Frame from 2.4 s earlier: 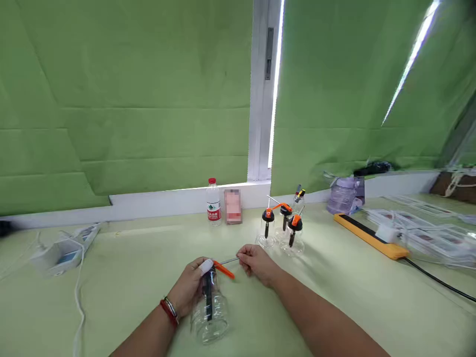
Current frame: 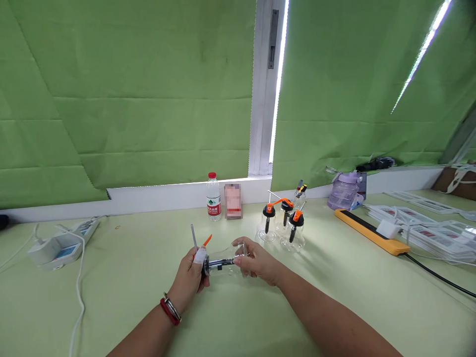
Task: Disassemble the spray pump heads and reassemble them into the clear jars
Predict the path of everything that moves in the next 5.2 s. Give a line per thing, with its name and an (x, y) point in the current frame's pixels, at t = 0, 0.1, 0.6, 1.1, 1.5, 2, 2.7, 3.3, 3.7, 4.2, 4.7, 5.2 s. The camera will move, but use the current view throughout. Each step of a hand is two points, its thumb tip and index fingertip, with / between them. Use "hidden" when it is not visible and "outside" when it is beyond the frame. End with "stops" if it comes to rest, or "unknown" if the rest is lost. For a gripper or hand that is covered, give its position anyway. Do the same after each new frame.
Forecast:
clear glass jar: (229, 264) (232, 264) (227, 265) (227, 263) (228, 265) (223, 266) (310, 260) (319, 254) (324, 251) stops
black pump cap with metal spout: (205, 265) (204, 269) (199, 268) (200, 267) (199, 268) (200, 269) (199, 265) (202, 265) (203, 267) (211, 274) (213, 262) (215, 263)
orange pump lever with rod: (206, 242) (207, 244) (204, 244) (204, 243) (204, 244) (210, 249) (203, 246) (206, 246) (207, 247) (211, 252) (220, 286) (220, 286)
black pump tube: (226, 263) (227, 264) (227, 265) (225, 262) (225, 265) (217, 267) (221, 258) (226, 257) (229, 262) (227, 272) (233, 260) (233, 262)
left hand: (206, 248)/(207, 262) (208, 249)/(208, 264) (204, 249)/(203, 263) (203, 248)/(205, 262) (203, 247)/(204, 262) (206, 249)/(207, 268) (201, 248)/(205, 261) (203, 249)/(208, 260) (208, 251)/(209, 261) (214, 256)/(214, 256) (223, 266)/(220, 261) (222, 266)/(221, 267)
right hand: (234, 262)/(232, 246) (236, 284)/(229, 245) (237, 280)/(229, 247) (237, 291)/(227, 247) (234, 288)/(226, 247) (234, 278)/(223, 279) (304, 267)/(309, 249) unknown

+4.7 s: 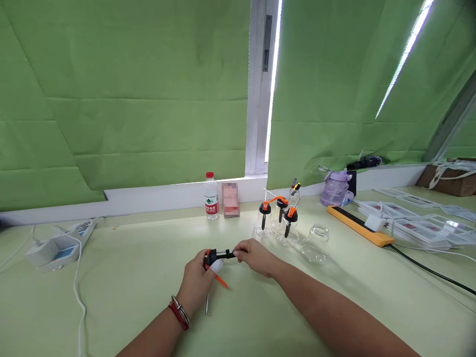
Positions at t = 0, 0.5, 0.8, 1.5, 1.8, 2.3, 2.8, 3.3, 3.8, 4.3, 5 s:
black pump tube: (231, 255) (232, 257) (232, 253) (231, 252) (231, 252) (231, 252) (231, 252) (231, 251) (233, 251) (248, 245) (253, 241)
right hand: (236, 253)/(237, 261) (238, 259)/(234, 255) (236, 256)/(232, 251) (236, 256)/(230, 251) (236, 255)/(230, 252) (236, 255)/(230, 252) (235, 255)/(230, 252) (235, 255)/(229, 250) (236, 255)/(233, 253) (248, 245)/(247, 247) (254, 237)/(255, 241)

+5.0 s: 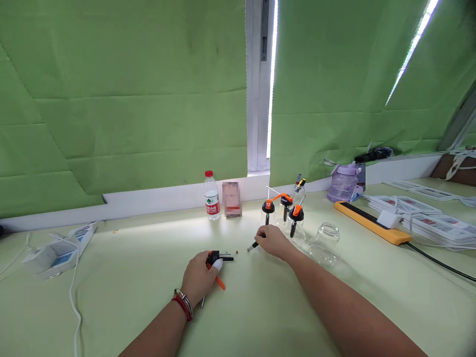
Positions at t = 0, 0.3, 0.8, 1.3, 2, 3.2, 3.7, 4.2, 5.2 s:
black pump cap with metal spout: (215, 257) (215, 257) (214, 257) (215, 257) (215, 264) (234, 293) (235, 307) (227, 289) (238, 245)
orange pump lever with rod: (219, 283) (219, 283) (219, 282) (219, 283) (209, 291) (221, 292) (221, 300) (207, 309) (201, 269)
black pump tube: (257, 243) (257, 243) (260, 240) (252, 255) hidden (255, 256) stops
left hand: (218, 259)/(217, 260) (218, 260)/(218, 260) (219, 260)/(218, 259) (219, 260)/(219, 259) (211, 272)/(216, 266) (226, 301)/(237, 297) (228, 316)/(237, 315) (225, 304)/(223, 298) (204, 257)/(201, 261)
right hand: (257, 239)/(259, 243) (258, 238)/(260, 243) (261, 234)/(263, 239) (255, 261)/(257, 254) (237, 262)/(225, 255) (231, 272)/(235, 281) (228, 267)/(229, 272) (225, 262)/(226, 272) (234, 251)/(240, 244)

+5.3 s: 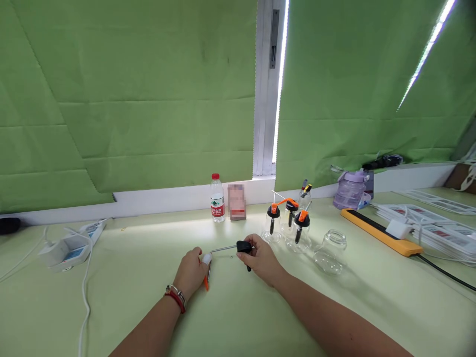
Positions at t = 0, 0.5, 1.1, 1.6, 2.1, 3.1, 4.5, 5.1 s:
black pump cap with metal spout: (244, 247) (224, 265) (184, 248) (185, 263) (182, 265) (172, 268) stops
orange pump lever with rod: (206, 278) (206, 273) (206, 267) stops
clear glass jar: (299, 240) (299, 240) (299, 240) (299, 240) (300, 241) (225, 327) (214, 312) (215, 311)
black and orange spray pump head: (302, 219) (302, 219) (302, 219) (303, 216) (301, 218) (224, 271) (213, 267) (213, 265)
left hand: (206, 255)/(205, 257) (225, 278)/(227, 245) (186, 243)/(188, 242) (182, 262)/(185, 259) (182, 264)/(186, 259) (235, 284)/(233, 261) (221, 263)/(220, 255) (220, 263)/(220, 255)
right hand: (240, 254)/(245, 247) (236, 279)/(223, 256) (271, 220)/(270, 209) (294, 218)/(297, 210) (295, 221)/(296, 215) (251, 240)/(251, 245) (245, 247)/(248, 254) (244, 249)/(246, 249)

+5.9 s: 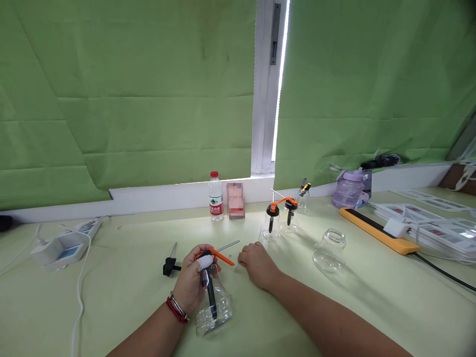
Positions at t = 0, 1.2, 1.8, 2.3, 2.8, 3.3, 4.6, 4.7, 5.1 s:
clear glass jar: (213, 303) (233, 262) (233, 260) (232, 259) (237, 261) (241, 267) (267, 272) (279, 261) (299, 243)
left hand: (215, 258)/(213, 250) (206, 245)/(205, 247) (206, 242)/(208, 259) (205, 242)/(206, 259) (208, 245)/(207, 262) (214, 245)/(214, 263) (218, 252)/(214, 264) (216, 251)/(212, 263) (215, 249)/(214, 259)
right hand: (247, 263)/(244, 270) (240, 248)/(238, 251) (245, 277)/(230, 254) (247, 277)/(236, 243) (240, 277)/(235, 242) (253, 291)/(236, 297) (273, 276)/(263, 256) (281, 269)/(275, 248) (293, 246)/(305, 227)

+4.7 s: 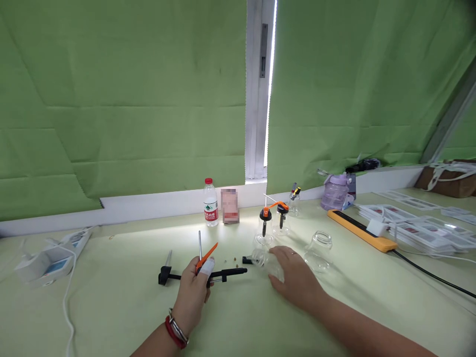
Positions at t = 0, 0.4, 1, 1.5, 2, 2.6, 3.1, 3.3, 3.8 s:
clear glass jar: (273, 265) (291, 247) stops
black and orange spray pump head: (207, 277) (206, 276) (221, 291) (226, 276) (219, 283) stops
left hand: (212, 258)/(208, 270) (211, 256)/(210, 266) (224, 266)/(224, 271) (231, 282)/(223, 286) (228, 289)/(220, 298) (229, 286)/(222, 294) stops
right hand: (275, 273)/(269, 253) (285, 249)/(296, 230) (256, 293)/(240, 280) (251, 267)/(254, 284) (240, 272)/(243, 281) (239, 276)/(234, 275) stops

